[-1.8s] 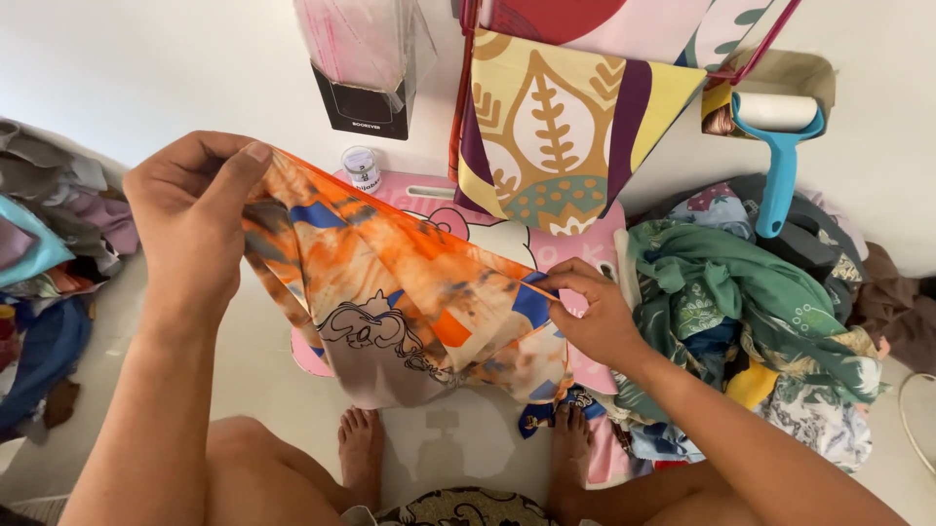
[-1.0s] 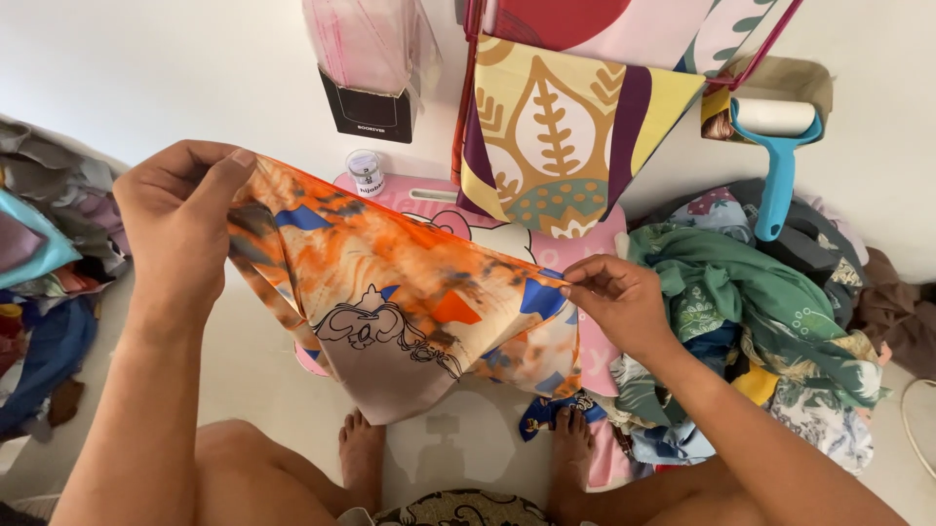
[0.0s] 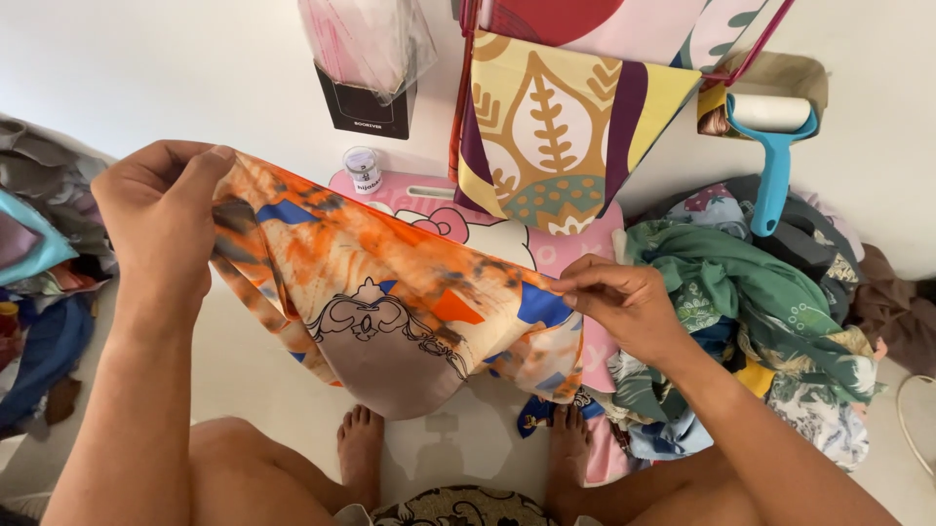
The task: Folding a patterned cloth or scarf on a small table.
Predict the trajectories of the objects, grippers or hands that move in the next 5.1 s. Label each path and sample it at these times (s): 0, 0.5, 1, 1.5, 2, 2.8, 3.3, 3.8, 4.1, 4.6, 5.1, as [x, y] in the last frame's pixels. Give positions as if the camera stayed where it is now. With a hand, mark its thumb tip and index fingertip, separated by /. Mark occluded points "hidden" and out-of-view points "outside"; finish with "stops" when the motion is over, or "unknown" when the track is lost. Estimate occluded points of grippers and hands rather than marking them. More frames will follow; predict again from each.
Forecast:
orange and blue patterned scarf: [398, 289] [434, 324] [474, 367] [477, 364] [475, 353] [462, 354] [448, 347] [438, 322] [436, 313] [435, 303] [432, 297]
left hand: [222, 154]/[229, 167] [343, 234]/[337, 203] [517, 304]/[530, 278] [506, 306]/[506, 309] [486, 286]/[484, 291] [496, 289]/[492, 290] [490, 272]/[488, 274] [435, 242]/[439, 244] [411, 225]/[418, 226] [391, 211]/[399, 214] [373, 194]/[380, 198]
right hand: [564, 299]/[551, 285] [572, 309]/[567, 290] [532, 315]/[525, 302] [526, 320]/[528, 298] [527, 313]/[526, 302] [513, 284]/[515, 292] [507, 289]/[504, 289] [524, 285]/[513, 267] [535, 284]/[531, 266] [559, 277]/[557, 265] [562, 274]/[562, 268]

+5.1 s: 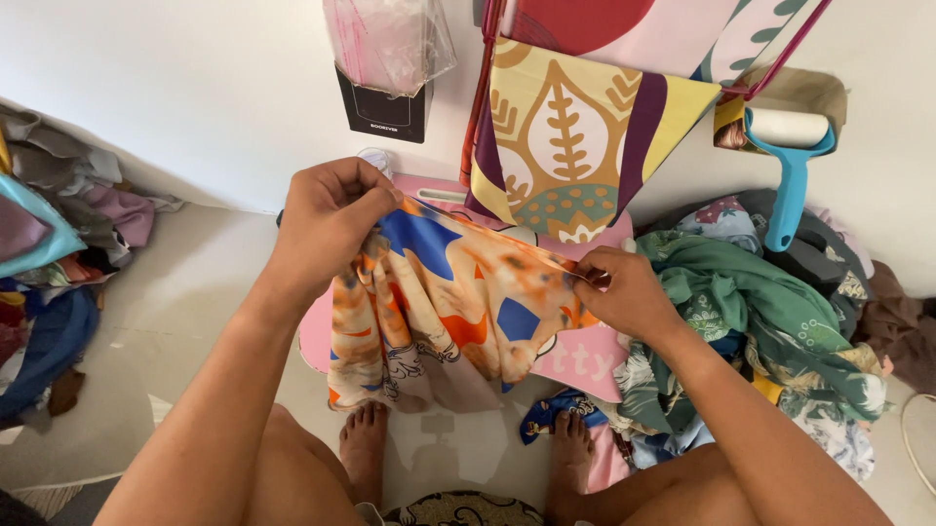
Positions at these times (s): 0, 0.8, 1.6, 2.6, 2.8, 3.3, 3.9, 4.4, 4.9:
left hand: [395, 201]/[401, 205] [365, 187]/[372, 194] [350, 186]/[352, 194] [345, 216]/[350, 217] [347, 218]/[352, 217] [346, 204]/[348, 214] [347, 199]/[347, 210] [343, 201]/[343, 213] [348, 209]/[352, 219]
right hand: [574, 284]/[575, 278] [588, 282]/[586, 276] [605, 274]/[607, 277] [658, 266]/[655, 257] [661, 269]/[663, 260] [663, 278]/[665, 264] [672, 278]/[677, 255] [668, 281]/[674, 258] [685, 267]/[695, 245]

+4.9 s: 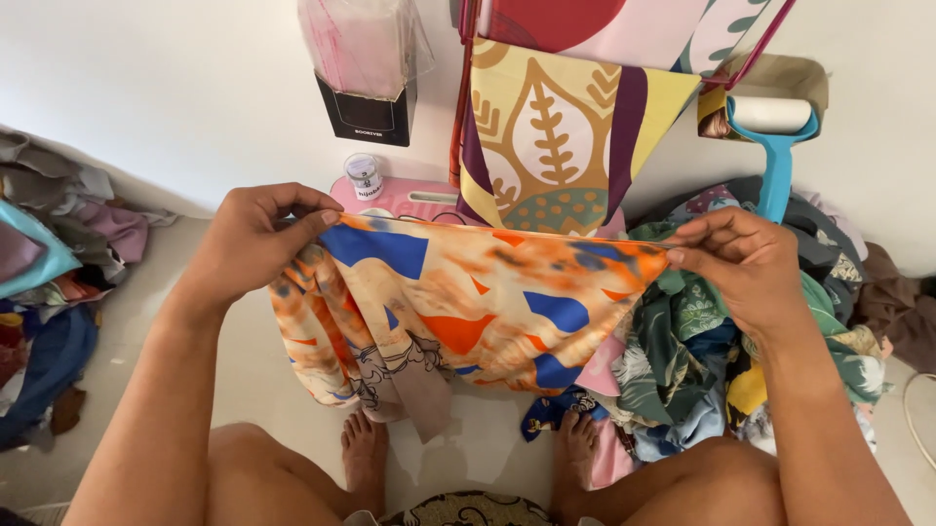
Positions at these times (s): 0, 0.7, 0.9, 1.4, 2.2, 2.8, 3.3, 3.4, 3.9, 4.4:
orange and blue patterned scarf: [450, 310] [450, 307] [450, 306] [450, 306] [448, 306] [450, 308] [464, 320] [471, 332] [432, 302] [434, 299]
left hand: [333, 214]/[338, 223] [335, 210]/[340, 220] [340, 212]/[343, 222] [338, 209]/[344, 220] [345, 204]/[354, 215] [380, 190]/[379, 187] [455, 233]/[460, 169] [481, 251]/[489, 179] [509, 271]/[511, 195] [534, 268]/[524, 188]
right hand: [672, 257]/[681, 234] [675, 262]/[681, 238] [671, 254]/[678, 234] [668, 250]/[676, 232] [641, 238]/[647, 233] [609, 247]/[612, 233] [529, 263]/[530, 246] [522, 265]/[525, 249] [525, 269]/[529, 254] [525, 270]/[527, 260]

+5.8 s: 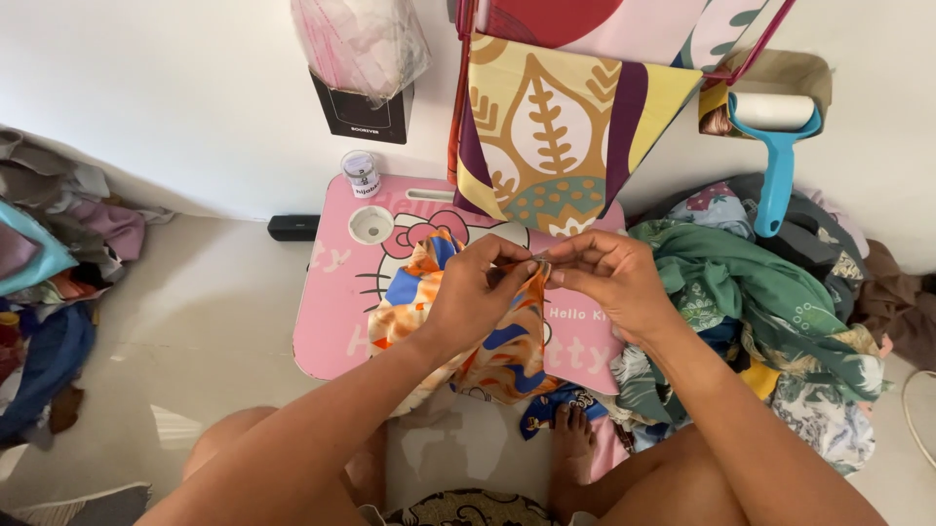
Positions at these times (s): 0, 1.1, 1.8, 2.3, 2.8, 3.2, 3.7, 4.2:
orange and blue patterned scarf: [490, 343] [491, 343] [488, 344] [483, 344] [494, 342] [514, 341] [570, 342] [605, 336]
left hand: [529, 262]/[528, 258] [528, 265]/[528, 257] [528, 269]/[528, 262] [523, 282]/[527, 255] [503, 282]/[507, 261] [506, 286]/[515, 275] [473, 320]/[471, 316] [472, 305]/[482, 305]
right hand: [550, 275]/[551, 252] [539, 259]/[542, 255] [542, 261]/[536, 257] [543, 267]/[539, 264] [589, 258]/[588, 259] [614, 257]/[614, 261] [730, 261]/[709, 265] [808, 269]/[783, 277]

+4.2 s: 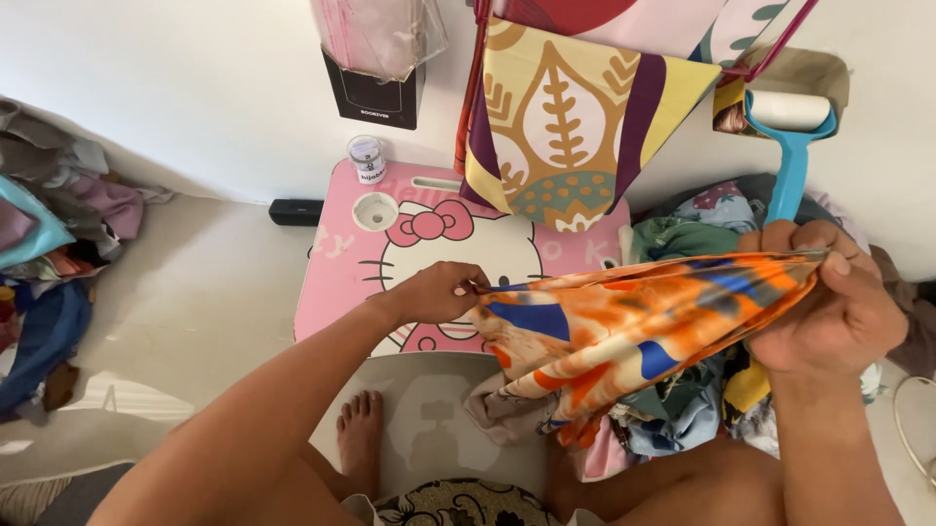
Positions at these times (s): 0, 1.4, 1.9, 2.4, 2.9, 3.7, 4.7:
orange and blue patterned scarf: [614, 329] [619, 352] [599, 327] [549, 319] [553, 319] [556, 328] [554, 337]
left hand: [478, 294]/[487, 295] [388, 253]/[400, 250] [357, 254]/[353, 251] [300, 271]/[311, 268] [281, 278]/[318, 279] [282, 299]/[295, 292] [278, 316]/[286, 309]
right hand: [829, 266]/[801, 274] outside outside/[924, 244] [857, 226]/[859, 228] [850, 225]/[853, 225] [865, 236]/[865, 239] [849, 243]/[849, 241]

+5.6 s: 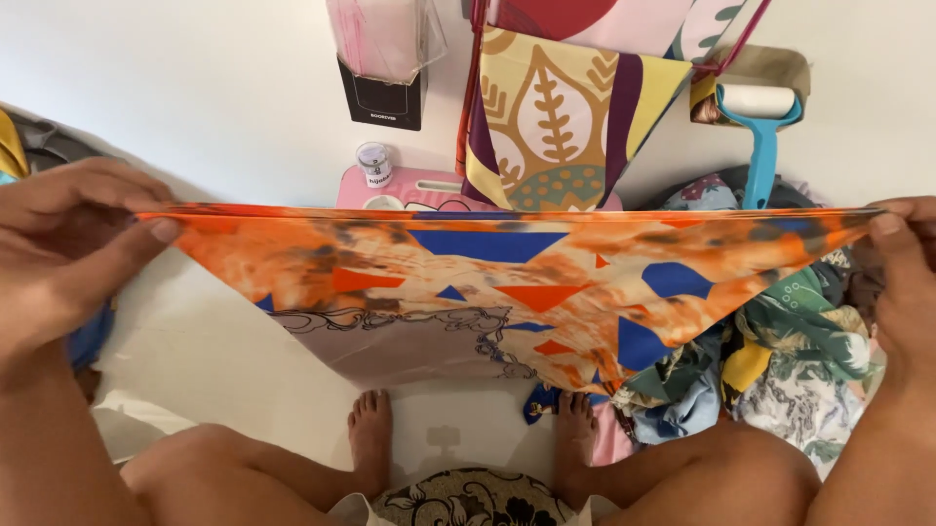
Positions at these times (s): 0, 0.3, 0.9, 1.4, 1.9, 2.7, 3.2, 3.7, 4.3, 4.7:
orange and blue patterned scarf: [512, 285] [488, 320] [518, 344] [490, 302] [503, 429] [475, 306] [472, 280] stops
left hand: [173, 217]/[159, 216] [93, 240]/[76, 210] [139, 201]/[139, 191] [75, 205]/[97, 206] [85, 411]/[58, 414] [350, 226]/[340, 216] [359, 210]/[346, 195] [358, 230]/[346, 204] [361, 213]/[347, 184] [355, 215]/[341, 200]

